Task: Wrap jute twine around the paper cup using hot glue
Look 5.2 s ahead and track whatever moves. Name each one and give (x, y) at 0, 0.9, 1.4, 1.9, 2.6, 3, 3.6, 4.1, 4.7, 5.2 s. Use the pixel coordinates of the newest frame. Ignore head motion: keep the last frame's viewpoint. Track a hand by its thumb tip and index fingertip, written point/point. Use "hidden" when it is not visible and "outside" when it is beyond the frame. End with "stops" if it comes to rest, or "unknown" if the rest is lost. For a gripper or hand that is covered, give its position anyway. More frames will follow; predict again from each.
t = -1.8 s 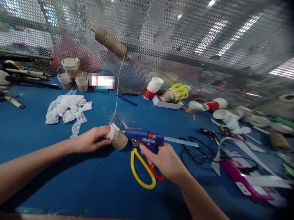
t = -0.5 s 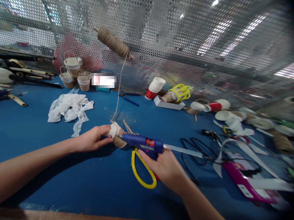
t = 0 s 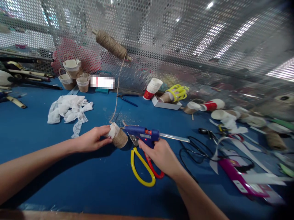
twine-wrapped paper cup: hidden (120, 138) (121, 144) (124, 148) (125, 152) (125, 152) (124, 148) (120, 149) (119, 149) (117, 147)
blue hot glue gun: (144, 134) (145, 121) (151, 124) stops
jute twine strand: (118, 90) (118, 90) (113, 98) (125, 98) (128, 98) (129, 97) (128, 97) (125, 95) stops
right hand: (140, 141)/(143, 151) (142, 119)/(143, 119) (120, 130)/(122, 135) (133, 131)/(135, 136) (131, 132)/(133, 139) (131, 133)/(135, 141) (132, 132)/(135, 142) (127, 135)/(128, 141) (126, 137)/(126, 141) (120, 141)/(120, 143)

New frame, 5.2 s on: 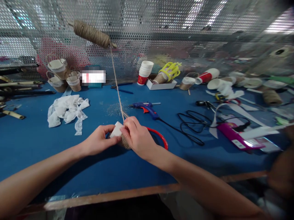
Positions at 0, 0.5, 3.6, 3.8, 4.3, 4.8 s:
twine-wrapped paper cup: (120, 134) (122, 128) stops
blue hot glue gun: (147, 106) (145, 106) (149, 123) (148, 125) (149, 121) (148, 119)
left hand: (120, 138)/(121, 138) (118, 133)/(120, 132) (117, 128)/(121, 124) stops
right hand: (121, 128)/(122, 130) (148, 110)/(152, 112) (148, 131)/(140, 133) (153, 132)/(141, 134) (144, 129)/(143, 133) (143, 128)/(152, 137)

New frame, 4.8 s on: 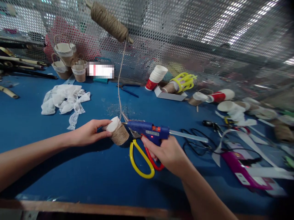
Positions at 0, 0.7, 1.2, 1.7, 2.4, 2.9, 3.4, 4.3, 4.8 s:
blue hot glue gun: (151, 131) (152, 133) (149, 139) (151, 135) (156, 117) (152, 116) (156, 119) stops
jute twine strand: (119, 81) (119, 81) (119, 81) (119, 81) (119, 81) (119, 81) (118, 80) (133, 81) (130, 80)
left hand: (113, 134)/(119, 128) (112, 133)/(119, 127) (112, 133)/(118, 128) (112, 134)/(119, 129) (112, 132)/(113, 132) (112, 132)/(109, 132) (112, 134)/(109, 134) (113, 137)/(112, 137) (113, 139)/(112, 137)
right hand: (142, 138)/(150, 150) (142, 140)/(149, 151) (152, 148)/(138, 145) (147, 144)/(139, 144) (147, 123)/(149, 129) (148, 115)/(153, 121) (125, 110)/(124, 114) (127, 113)/(131, 120) (125, 118)/(128, 124)

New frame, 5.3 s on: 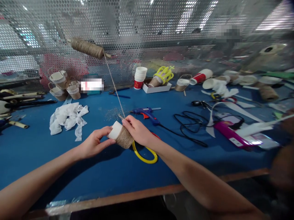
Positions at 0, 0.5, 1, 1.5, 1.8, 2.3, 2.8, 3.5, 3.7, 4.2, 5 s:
twine-wrapped paper cup: (121, 135) (122, 132) (118, 136) (115, 135) (115, 134) (118, 140) (120, 143) (123, 162) (123, 166) (117, 138) (113, 135)
blue hot glue gun: (147, 112) (147, 112) (147, 112) (147, 112) (147, 112) (147, 112) (147, 112) (147, 112) (147, 112) (145, 112) (136, 126)
jute twine strand: (115, 87) (116, 86) (111, 86) (110, 89) (111, 90) (109, 91) (119, 85) (104, 95) (99, 100) (97, 97) (97, 97)
jute twine spool: (88, 48) (88, 48) (88, 48) (88, 48) (88, 48) (88, 48) (88, 48) (81, 45) (67, 41) (82, 48) (82, 48)
left hand: (115, 140)/(117, 139) (115, 138)/(116, 137) (118, 139)/(119, 138) (121, 143)/(119, 140) (121, 139)/(119, 136) (118, 140)/(114, 141) (120, 145)/(116, 144) (122, 163)/(120, 159) (121, 168)/(119, 163) (116, 140)/(114, 139) (113, 136)/(114, 133)
right hand: (122, 120)/(126, 126) (126, 118)/(129, 124) (121, 127)/(123, 130) (118, 127)/(119, 130) (118, 127)/(119, 129) (116, 128)/(118, 128) (117, 86)/(116, 86) (130, 145)/(124, 152) (126, 142)/(118, 144) (149, 119)/(149, 118) (135, 136)/(145, 142)

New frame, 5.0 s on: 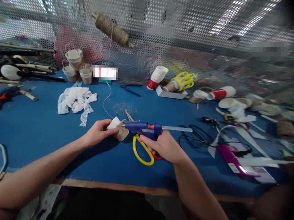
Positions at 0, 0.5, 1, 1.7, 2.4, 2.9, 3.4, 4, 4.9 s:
blue hot glue gun: (146, 129) (145, 131) (143, 134) (146, 131) (147, 129) (146, 132) (145, 133) (147, 130) (147, 128)
right hand: (140, 137)/(149, 145) (141, 137)/(143, 141) (141, 138)/(141, 142) (142, 136)/(143, 140) (142, 135)/(147, 142) (141, 138)/(146, 144) (140, 139)/(144, 145) (142, 137)/(145, 142) (142, 136)/(149, 143)

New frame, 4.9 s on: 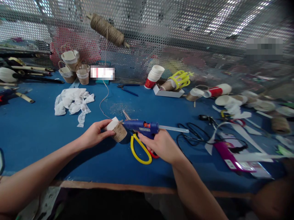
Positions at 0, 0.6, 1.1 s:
blue hot glue gun: (143, 127) (159, 113) (158, 109)
right hand: (139, 135)/(145, 142) (152, 120)/(152, 124) (153, 110)/(153, 112)

